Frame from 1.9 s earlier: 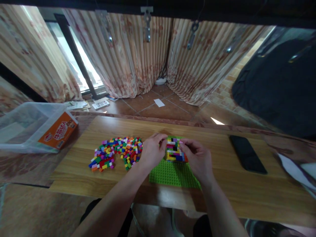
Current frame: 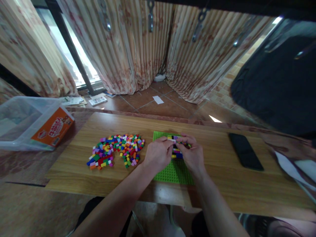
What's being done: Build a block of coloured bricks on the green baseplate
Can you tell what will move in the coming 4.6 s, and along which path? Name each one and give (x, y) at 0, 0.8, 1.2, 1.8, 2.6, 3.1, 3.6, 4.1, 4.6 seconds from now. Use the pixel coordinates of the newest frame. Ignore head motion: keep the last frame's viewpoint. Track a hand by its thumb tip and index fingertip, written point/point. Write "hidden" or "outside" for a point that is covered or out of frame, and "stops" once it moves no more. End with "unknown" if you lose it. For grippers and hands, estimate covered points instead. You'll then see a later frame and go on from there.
small pink brick: (174, 141) (166, 142) stops
left hand: (172, 145)/(175, 145) (140, 135)/(146, 134) (141, 143)/(145, 142) (139, 144)/(141, 144) (136, 143)/(139, 143) (135, 143)/(139, 144) (135, 147)/(141, 144) (139, 151)/(140, 144) (137, 152)/(142, 146)
right hand: (177, 142)/(176, 141) (181, 137)/(179, 134) (177, 137)/(175, 134) (175, 138)/(174, 136) stops

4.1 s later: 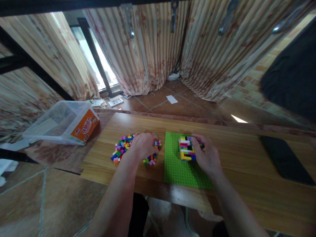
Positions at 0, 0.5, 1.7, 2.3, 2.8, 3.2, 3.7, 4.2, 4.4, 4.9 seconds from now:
small red brick: hidden hidden hidden hidden hidden (199, 138) (187, 143) (189, 142) hidden hidden
light pink brick: hidden hidden (170, 138) (191, 136) (191, 138) (183, 132) (180, 132) (183, 135) stops
left hand: (157, 150)/(157, 143) (155, 151)/(159, 145) (171, 137)/(172, 133) (193, 138)/(192, 142) (192, 140)/(189, 147) (184, 135)/(182, 143) (182, 134)/(180, 142) (184, 137)/(184, 144) stops
right hand: (193, 139)/(190, 137) (193, 139)/(190, 137) (198, 139)/(194, 135) (196, 140)/(190, 140) (194, 142)/(189, 140) (200, 141)/(195, 140) (189, 145)/(185, 143) (192, 141)/(190, 141) (191, 139)/(191, 135) (187, 139)/(187, 136)

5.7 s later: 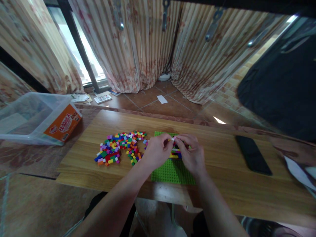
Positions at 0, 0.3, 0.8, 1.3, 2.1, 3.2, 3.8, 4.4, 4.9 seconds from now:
small white brick: hidden (167, 136) (168, 136) (168, 137) (169, 137) (173, 138) (172, 143) hidden hidden
left hand: (173, 141)/(174, 145) (167, 138)/(168, 143) (167, 138)/(169, 143) (168, 138)/(170, 143) (169, 139)/(171, 143) (172, 141)/(174, 143) (164, 137)/(166, 142) (167, 139)/(169, 143) (167, 139)/(169, 142)

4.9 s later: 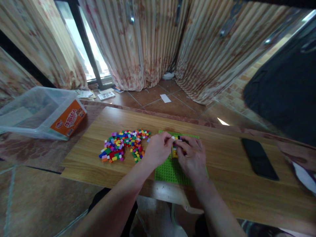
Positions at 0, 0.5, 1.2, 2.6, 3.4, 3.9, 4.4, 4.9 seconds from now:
small white brick: (173, 138) (173, 138) (178, 140) (175, 144) (174, 146) (176, 144) stops
small yellow brick: hidden hidden hidden hidden hidden (168, 139) (177, 145) (183, 143)
left hand: (172, 139)/(173, 142) (170, 140)/(174, 141) (175, 143)/(180, 143) (169, 148)/(175, 149) (171, 147)/(172, 151) (168, 142)/(172, 140) (174, 146)/(181, 137) (166, 142)/(171, 139)
right hand: (179, 145)/(174, 143) (182, 144)/(179, 138) (181, 143)/(177, 141) (177, 145)/(175, 144) (177, 147)/(174, 145) (183, 145)/(179, 140) (178, 149)/(174, 142) (185, 145)/(182, 142)

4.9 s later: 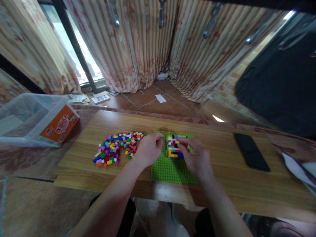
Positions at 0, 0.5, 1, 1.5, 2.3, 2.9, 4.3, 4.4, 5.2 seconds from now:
small yellow brick: (177, 142) (170, 142) hidden hidden hidden hidden hidden hidden hidden
left hand: (161, 142)/(165, 138) (165, 143)/(169, 141) (173, 140)/(168, 140) (173, 141)/(169, 141) (174, 142)/(169, 141) (141, 143)/(149, 139) (171, 139)/(171, 134) (166, 137)/(166, 134) (166, 140)/(167, 138)
right hand: (179, 144)/(176, 141) (174, 144)/(170, 143) (187, 139)/(183, 136) (185, 140)/(182, 136) (182, 141)/(181, 136) (173, 156)/(176, 137) (182, 141)/(177, 139) (184, 141)/(179, 139) (174, 140)/(174, 141)

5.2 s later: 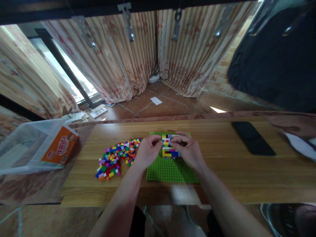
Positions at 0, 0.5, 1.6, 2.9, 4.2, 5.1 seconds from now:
left hand: (162, 143)/(164, 140) (162, 143)/(165, 142) (142, 150)/(149, 150) (109, 150)/(113, 144) (106, 153)/(108, 152) (176, 146)/(174, 142)
right hand: (170, 142)/(170, 142) (169, 143)/(170, 142) (178, 137)/(181, 136) (179, 140)/(180, 139) (180, 138)/(181, 136) (175, 146)/(172, 142)

